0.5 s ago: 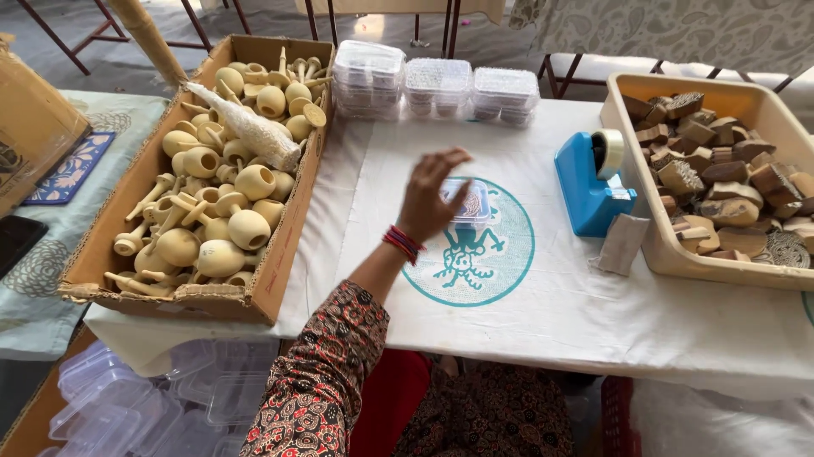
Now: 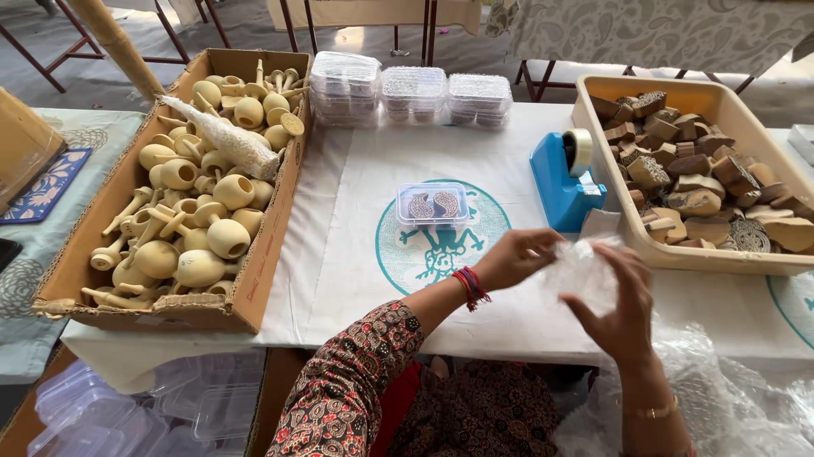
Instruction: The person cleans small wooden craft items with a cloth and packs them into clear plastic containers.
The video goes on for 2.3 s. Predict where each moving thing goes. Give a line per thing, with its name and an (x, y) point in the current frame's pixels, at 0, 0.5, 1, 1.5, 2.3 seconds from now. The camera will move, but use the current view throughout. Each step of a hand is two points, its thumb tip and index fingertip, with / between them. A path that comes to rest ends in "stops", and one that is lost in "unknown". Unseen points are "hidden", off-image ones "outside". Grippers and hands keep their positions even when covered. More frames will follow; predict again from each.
clear bubble wrap sheet: (585, 277) (505, 158) (501, 189) (506, 193) (485, 165)
left hand: (558, 262)/(567, 244) (449, 185)/(451, 199) (432, 159)/(484, 156) (438, 154)/(475, 144) (430, 162)/(421, 133)

